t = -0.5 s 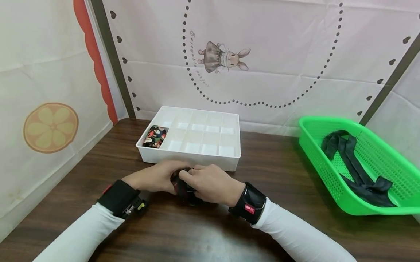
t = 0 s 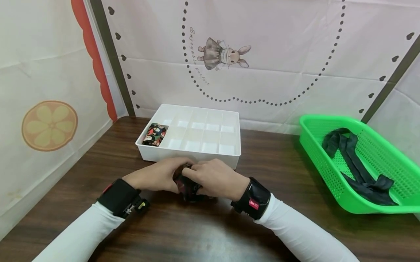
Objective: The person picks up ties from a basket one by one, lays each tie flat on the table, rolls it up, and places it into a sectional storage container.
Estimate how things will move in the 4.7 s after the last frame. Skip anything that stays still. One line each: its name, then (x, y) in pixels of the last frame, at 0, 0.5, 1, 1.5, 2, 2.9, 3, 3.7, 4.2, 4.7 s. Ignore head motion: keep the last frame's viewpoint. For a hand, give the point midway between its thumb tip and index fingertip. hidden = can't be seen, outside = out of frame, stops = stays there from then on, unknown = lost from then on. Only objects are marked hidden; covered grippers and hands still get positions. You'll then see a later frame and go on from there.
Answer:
dark purple patterned tie: (187, 186) (187, 185) (186, 183) (188, 186) (186, 187) (182, 145) (182, 144) (180, 141) (174, 129) (173, 132)
left hand: (184, 180) (184, 182) (184, 178) (182, 183) (183, 178) (177, 145) (176, 143) (172, 137) (165, 130) (164, 134)
right hand: (184, 185) (183, 183) (187, 183) (182, 181) (184, 178) (180, 144) (180, 142) (179, 137) (182, 123) (188, 139)

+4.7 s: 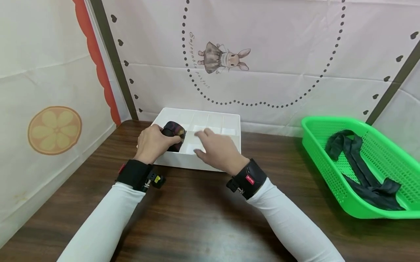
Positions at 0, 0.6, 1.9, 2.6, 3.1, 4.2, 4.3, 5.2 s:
dark green tie: (363, 170) (363, 170) (363, 170) (363, 170) (363, 170) (363, 170) (363, 170) (319, 156)
left hand: (165, 137) (166, 140) (168, 136) (168, 135) (168, 138) (165, 133) (168, 139) (193, 187)
right hand: (188, 142) (189, 156) (187, 156) (187, 156) (187, 156) (224, 128) (246, 117) unknown

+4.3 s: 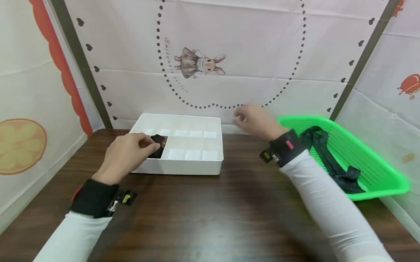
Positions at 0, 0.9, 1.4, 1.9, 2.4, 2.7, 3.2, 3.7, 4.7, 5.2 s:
dark green tie: (331, 162) (294, 154) (248, 143) (272, 165) (190, 173) (184, 182) (179, 182) (168, 181) (169, 198) (172, 199)
left hand: (148, 146) (177, 193) (181, 161) (166, 153) (121, 137) (105, 142) (79, 136) (48, 135) (58, 167) unknown

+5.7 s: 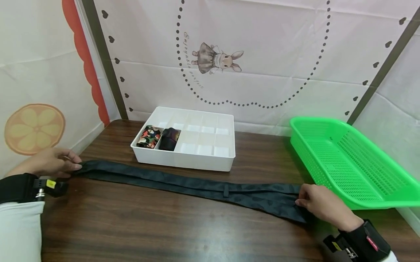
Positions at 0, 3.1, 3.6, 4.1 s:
dark green tie: (194, 186) (220, 201) (276, 208) (264, 211)
right hand: (286, 199) (265, 219) (174, 185) (143, 176)

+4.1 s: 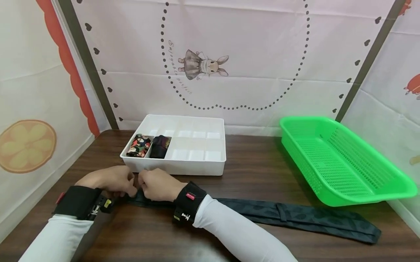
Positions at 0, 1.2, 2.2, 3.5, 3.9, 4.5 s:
left hand: (124, 192) (127, 192) (136, 196) (136, 195) (136, 194) (141, 195)
right hand: (134, 185) (131, 186) (136, 190) (137, 190) (140, 189) (142, 190)

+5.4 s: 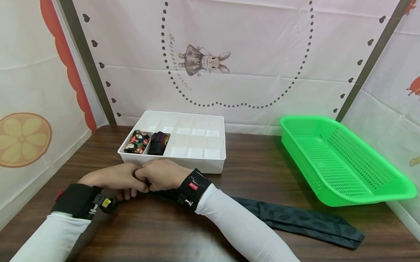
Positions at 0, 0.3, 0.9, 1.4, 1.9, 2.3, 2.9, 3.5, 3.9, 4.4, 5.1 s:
dark green tie: (256, 209) (256, 208) (254, 205) (257, 207) (262, 209) (263, 209) (265, 210) (266, 211) (269, 212) (270, 213) (271, 214)
left hand: (139, 188) (139, 188) (138, 187) (142, 188) (143, 189) (146, 189) stops
right hand: (141, 184) (142, 184) (142, 183) (143, 186) (146, 187) (147, 188) (148, 189) (149, 189) (149, 189) (149, 187) (151, 186)

